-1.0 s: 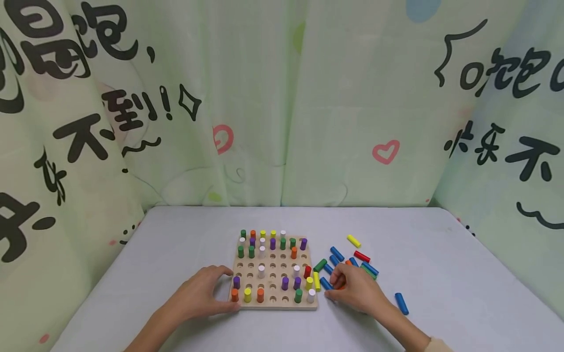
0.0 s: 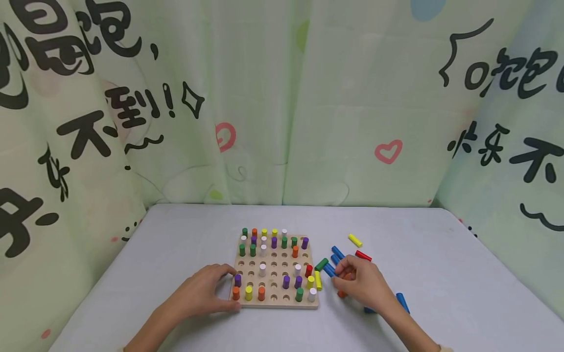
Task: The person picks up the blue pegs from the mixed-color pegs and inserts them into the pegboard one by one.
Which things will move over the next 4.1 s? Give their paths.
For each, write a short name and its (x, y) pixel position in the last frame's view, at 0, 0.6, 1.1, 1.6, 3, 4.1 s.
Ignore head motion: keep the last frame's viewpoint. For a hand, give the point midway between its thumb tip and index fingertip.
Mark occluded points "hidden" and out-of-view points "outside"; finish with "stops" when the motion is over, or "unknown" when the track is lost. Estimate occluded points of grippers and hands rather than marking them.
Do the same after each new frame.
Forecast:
blue wooden peg: (330, 272) (324, 264) (313, 260) (304, 257) (282, 253) (268, 253)
right hand: (340, 275) (335, 269) (325, 264) (315, 260) (294, 256) (282, 256)

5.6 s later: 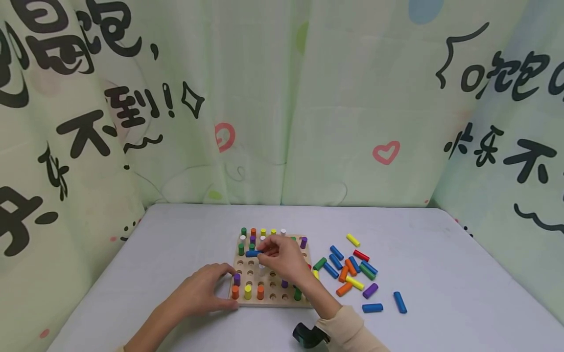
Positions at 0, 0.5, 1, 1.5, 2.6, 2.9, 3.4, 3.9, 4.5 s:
blue wooden peg: (252, 254) (246, 257) (242, 260) stops
right hand: (267, 252) (260, 253) (255, 256) (251, 253) (256, 256) (257, 259) (264, 262) (273, 262) (285, 261)

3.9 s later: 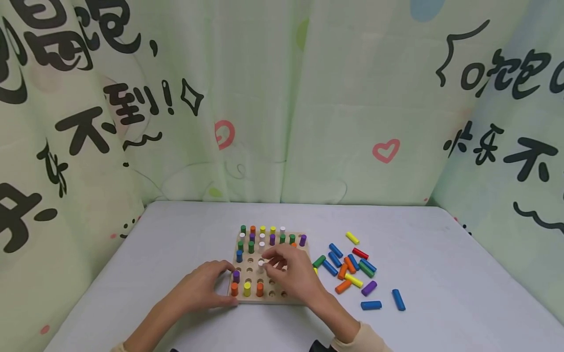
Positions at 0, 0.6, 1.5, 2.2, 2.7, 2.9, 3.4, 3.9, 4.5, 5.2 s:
right hand: (272, 260) (284, 258) (303, 261) (320, 262) (331, 266) (336, 267) stops

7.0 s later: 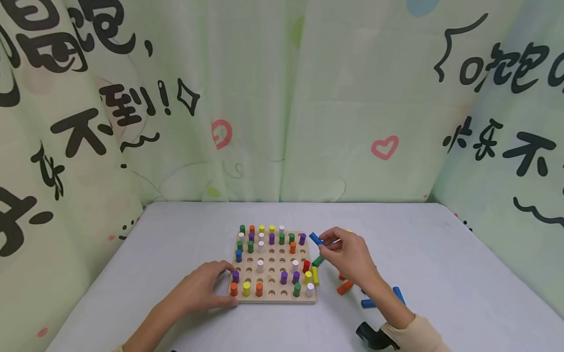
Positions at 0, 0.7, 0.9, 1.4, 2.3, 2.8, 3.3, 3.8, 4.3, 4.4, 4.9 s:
blue wooden peg: (316, 240) (301, 234) (297, 233) (286, 236) (270, 240) (259, 248) (254, 254) (252, 258) stops
right hand: (326, 242) (311, 237) (308, 237) (297, 239) (282, 242) (272, 247) (267, 249) (263, 250) (259, 248) (260, 248) (263, 247)

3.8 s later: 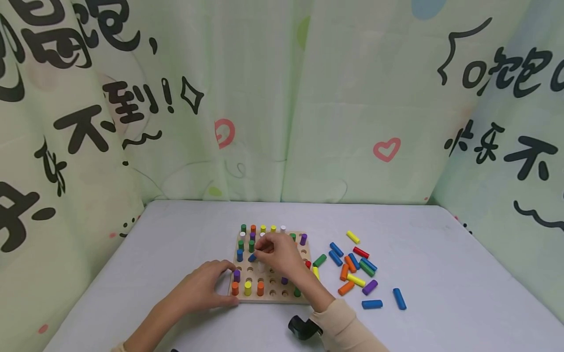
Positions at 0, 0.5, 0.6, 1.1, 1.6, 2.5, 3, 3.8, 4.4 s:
right hand: (264, 250) (260, 247) (261, 247) (265, 247) (271, 249) (291, 251) (302, 251) (326, 251) (336, 260)

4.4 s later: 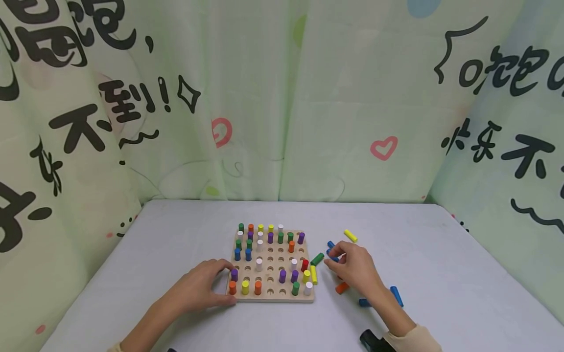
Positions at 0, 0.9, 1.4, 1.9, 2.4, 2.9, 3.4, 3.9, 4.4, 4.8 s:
blue wooden peg: (333, 257) (333, 257) (332, 255) (332, 255) (332, 256) (332, 254) (331, 252) (327, 250) (325, 246) (322, 243)

